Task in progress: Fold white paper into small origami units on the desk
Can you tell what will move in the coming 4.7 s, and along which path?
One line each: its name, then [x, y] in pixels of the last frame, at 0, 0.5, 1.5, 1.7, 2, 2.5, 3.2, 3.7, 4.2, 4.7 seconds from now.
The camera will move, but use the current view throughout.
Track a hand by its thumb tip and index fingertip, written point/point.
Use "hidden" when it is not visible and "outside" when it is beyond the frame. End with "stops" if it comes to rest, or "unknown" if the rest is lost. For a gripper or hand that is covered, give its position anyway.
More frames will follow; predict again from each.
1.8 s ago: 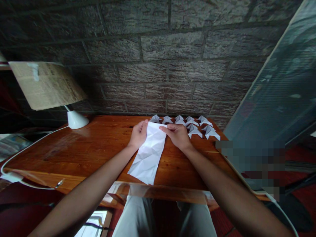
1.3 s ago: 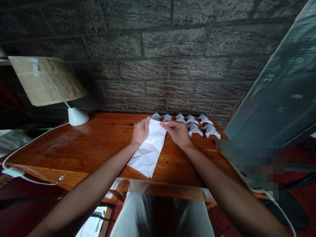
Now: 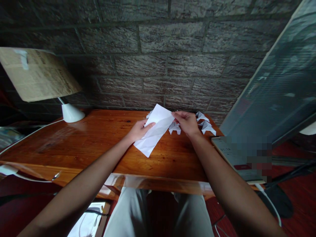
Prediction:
creased white paper sheet: [155, 130] [158, 130] [161, 124] [159, 117] [156, 114] [162, 119] [150, 135] [151, 139] [147, 144] [149, 143]
left hand: [156, 123]/[155, 125] [153, 122]/[154, 128] [155, 127]/[156, 126] [148, 118]/[145, 123] [147, 117]/[144, 122] [154, 122]/[152, 126] [150, 116]/[148, 123] [151, 115]/[149, 123] [149, 118]/[146, 125] [148, 117]/[146, 125]
right hand: [172, 110]/[172, 113] [174, 111]/[173, 114] [177, 108]/[177, 111] [184, 104]/[184, 108] [185, 103]/[184, 105] [180, 109]/[181, 113] [165, 118]/[170, 121] [159, 125]/[163, 131] [160, 121]/[163, 131] [163, 118]/[163, 125]

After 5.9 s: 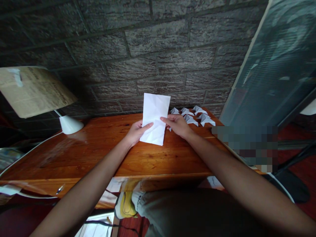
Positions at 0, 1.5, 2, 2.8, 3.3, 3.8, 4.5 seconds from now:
creased white paper sheet: [155, 118] [150, 126] [144, 125] [139, 122] [151, 115] [152, 107] [148, 126]
left hand: [154, 125]/[155, 122] [149, 117]/[149, 117] [138, 112]/[141, 116] [130, 111]/[135, 116] [153, 125]/[153, 128] [151, 126]/[153, 124] [145, 118]/[149, 119]
right hand: [160, 118]/[161, 123] [155, 124]/[159, 128] [148, 134]/[151, 139] [152, 131]/[156, 132] [157, 123]/[160, 122] [159, 118]/[163, 120] [155, 136]/[153, 137]

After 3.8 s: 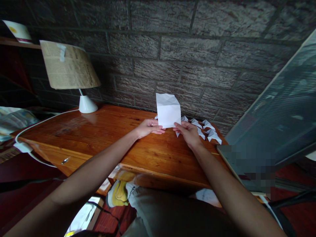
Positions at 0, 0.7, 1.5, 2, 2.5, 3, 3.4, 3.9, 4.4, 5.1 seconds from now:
creased white paper sheet: [168, 111] [160, 127] [165, 130] [167, 127] [171, 121] [163, 135] [163, 137] [164, 130] [164, 135] [166, 131]
left hand: [163, 127]/[164, 126] [160, 119]/[161, 120] [166, 130]/[167, 128] [166, 131]/[167, 129] [167, 134]/[167, 129] [162, 121]/[163, 121] [163, 121]/[164, 123] [164, 125]/[162, 125] stops
right hand: [173, 123]/[175, 125] [166, 138]/[162, 137] [169, 128]/[167, 132] [170, 126]/[168, 128] [172, 123]/[170, 125] [166, 131]/[165, 132] [167, 129]/[166, 130] [171, 128]/[171, 125] [179, 124]/[182, 124] [181, 120]/[182, 120]

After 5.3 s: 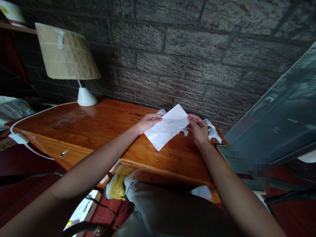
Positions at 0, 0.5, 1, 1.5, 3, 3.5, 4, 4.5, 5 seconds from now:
creased white paper sheet: [168, 127] [167, 130] [165, 133] [165, 138] [164, 136] [167, 133] [169, 129] [166, 142] [161, 147]
left hand: [165, 121]/[164, 119] [164, 122]/[164, 119] [164, 123]/[165, 120] [165, 119]/[167, 122] [169, 125]/[165, 130] [168, 123]/[166, 130] [165, 116]/[161, 124] [167, 122]/[166, 124] [167, 119]/[166, 121]
right hand: [187, 116]/[187, 115] [182, 122]/[182, 119] [182, 126]/[182, 126] [179, 125]/[181, 127] [175, 124]/[175, 129] [174, 125]/[175, 130] [176, 122]/[178, 129] [167, 133]/[166, 133] [162, 137]/[166, 140]

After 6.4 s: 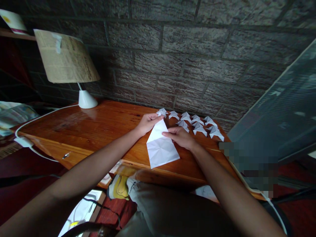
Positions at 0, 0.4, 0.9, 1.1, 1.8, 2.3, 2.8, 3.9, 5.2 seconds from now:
creased white paper sheet: [161, 144] [168, 126] [165, 116] [165, 116] [174, 110] [178, 113] [186, 109] [183, 107] [162, 121]
left hand: [165, 117]/[160, 122] [146, 102]/[150, 111] [163, 116]/[163, 116] [164, 118]/[163, 117] [169, 125]/[170, 126] [169, 126]/[167, 132] [168, 127]/[168, 128] [166, 121]/[167, 115] [162, 117]/[161, 115]
right hand: [161, 134]/[165, 140] [176, 121]/[173, 122] [172, 125]/[164, 118] [176, 119]/[178, 110] [172, 121]/[171, 125] [171, 122]/[171, 128] [181, 116]/[180, 123] [177, 119]/[177, 127] [169, 130]/[165, 121]

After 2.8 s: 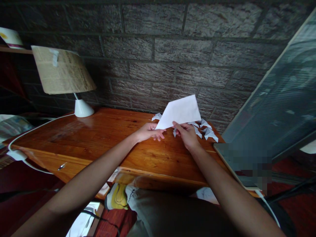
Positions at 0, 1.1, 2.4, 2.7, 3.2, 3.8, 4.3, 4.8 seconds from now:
creased white paper sheet: [180, 113] [177, 112] [157, 125] [156, 123] [163, 125] [163, 124] [164, 124] [165, 128]
left hand: [164, 131]/[164, 132] [161, 125]/[163, 119] [158, 122]/[157, 120] [158, 124]/[158, 120] [163, 130]/[166, 125] [163, 125]/[165, 125] [163, 131]/[165, 126] [164, 130]/[163, 125]
right hand: [175, 120]/[175, 127] [172, 123]/[173, 130] [165, 134]/[161, 126] [158, 140]/[156, 136] [168, 125]/[171, 131] [169, 125]/[171, 131] [170, 125]/[173, 125] [168, 127]/[169, 130]

